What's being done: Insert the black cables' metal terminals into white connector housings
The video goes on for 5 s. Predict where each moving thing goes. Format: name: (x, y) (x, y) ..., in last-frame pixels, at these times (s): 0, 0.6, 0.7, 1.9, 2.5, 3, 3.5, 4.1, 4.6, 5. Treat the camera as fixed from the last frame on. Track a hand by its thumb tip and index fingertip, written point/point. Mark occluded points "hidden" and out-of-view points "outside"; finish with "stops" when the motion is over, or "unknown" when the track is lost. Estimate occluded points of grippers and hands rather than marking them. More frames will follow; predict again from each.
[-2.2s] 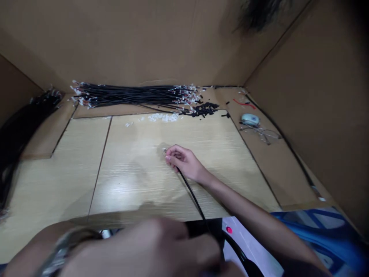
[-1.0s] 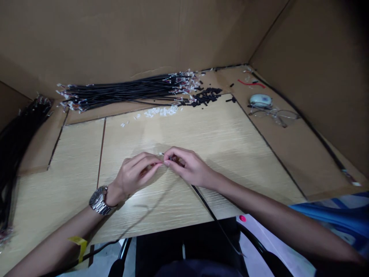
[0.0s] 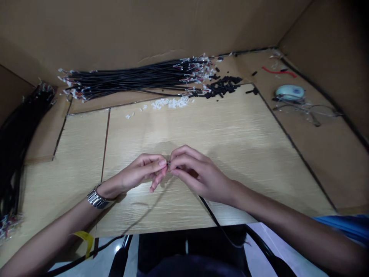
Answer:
black cable with white connector: (212, 215) (211, 213) (212, 214) (209, 215) (212, 220) (216, 223) (212, 225) (200, 224) (198, 214) (198, 214)
left hand: (167, 161)/(162, 174) (166, 170)/(168, 167) (166, 170)/(168, 168) (169, 177)/(165, 189) (169, 185)/(162, 193) (169, 189)/(162, 198) (169, 192)/(164, 198) (169, 188)/(165, 193) (164, 173)/(158, 181) (163, 173)/(158, 179)
right hand: (174, 172)/(169, 173) (175, 170)/(172, 171) (175, 169)/(172, 170) (181, 182)/(180, 187) (183, 191)/(181, 194) (183, 195)/(178, 196) (182, 197)/(178, 200) (179, 194)/(174, 197) (171, 171)/(169, 172) (174, 176)/(170, 175)

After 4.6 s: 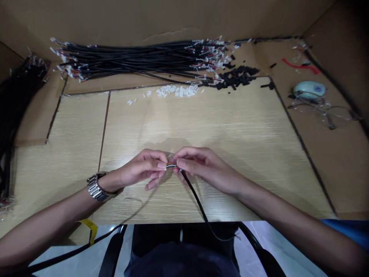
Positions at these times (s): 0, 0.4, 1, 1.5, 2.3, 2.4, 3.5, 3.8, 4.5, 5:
black cable with white connector: (203, 212) (203, 212) (202, 213) (205, 214) (209, 214) (209, 215) (210, 218) (218, 216) stops
left hand: (168, 166)/(161, 174) (167, 165)/(161, 172) (166, 161)/(161, 168) (168, 162)/(162, 171) (170, 171)/(173, 171) (169, 172)/(172, 172) (166, 165)/(174, 160) (169, 161)/(171, 163) (170, 162)/(168, 171) (173, 164)/(170, 175)
right hand: (176, 165)/(173, 166) (179, 170)/(175, 168) (176, 169)/(169, 169) (180, 171)/(171, 170) (181, 168)/(173, 171) (178, 167)/(174, 169) (178, 165)/(177, 168) (184, 162)/(181, 164) (183, 164)/(179, 164) (184, 168)/(179, 164)

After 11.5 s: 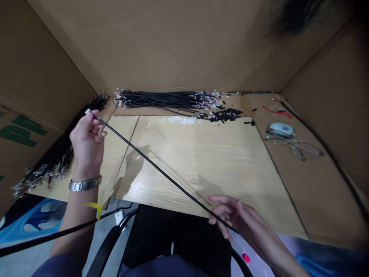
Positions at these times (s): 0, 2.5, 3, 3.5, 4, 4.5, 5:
black cable with white connector: (167, 177) (70, 144) (70, 144) (70, 144) (84, 136) hidden hidden
black cable with metal terminals: hidden (146, 132) (218, 165) (249, 176) (212, 186) (171, 181) (169, 181)
left hand: (93, 114)/(98, 112) (139, 134)/(146, 132) (182, 199)/(188, 192) (201, 172)/(211, 181) (98, 146)/(103, 141) (175, 119)/(184, 124) (183, 135)/(185, 146)

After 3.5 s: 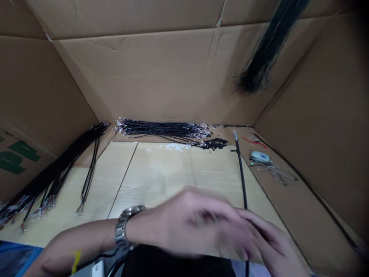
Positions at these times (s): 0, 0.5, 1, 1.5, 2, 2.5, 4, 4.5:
black cable with white connector: (90, 171) (83, 161) hidden hidden hidden hidden hidden hidden
black cable with metal terminals: (245, 204) (213, 216) (175, 211) (170, 211) (206, 201) (217, 215) (195, 210) (180, 199)
small white connector housing: hidden hidden hidden hidden (183, 148) (190, 155) hidden hidden
left hand: (205, 199)/(214, 209) (95, 171)/(101, 165) (178, 149)/(185, 153) (182, 162)/(184, 173) (185, 151)/(186, 151) (190, 152)/(190, 156) (185, 129)/(189, 131) (185, 120)/(191, 125)
right hand: (239, 221)/(224, 218) (210, 225)/(195, 222) (170, 233)/(157, 225) (188, 163)/(184, 164) (209, 149)/(203, 152) (201, 154)/(199, 157) (187, 159)/(187, 159) (216, 145)/(217, 141)

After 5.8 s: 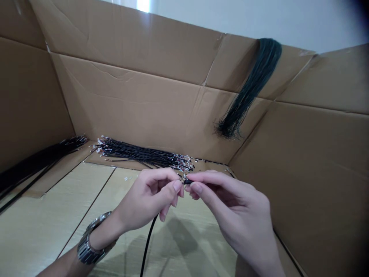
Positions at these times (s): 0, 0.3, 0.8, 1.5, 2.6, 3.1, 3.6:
black cable with metal terminals: (146, 248) (146, 250) (143, 254) (135, 257) (135, 215) (174, 190) (184, 191)
short black sleeve tube: (189, 182) (189, 182) (188, 195) (187, 204) hidden (186, 187) (191, 187)
left hand: (184, 182)/(180, 198) (185, 185)/(182, 205) (189, 200)/(184, 224) (190, 206)/(181, 236) (167, 195)/(181, 169) (173, 197)/(179, 202) (179, 199)/(190, 194)
right hand: (192, 183)/(187, 181) (193, 186)/(189, 183) (193, 194)/(188, 193) (191, 201)/(185, 204) (180, 188)/(181, 189) (188, 188)/(184, 189) (196, 190)/(192, 191)

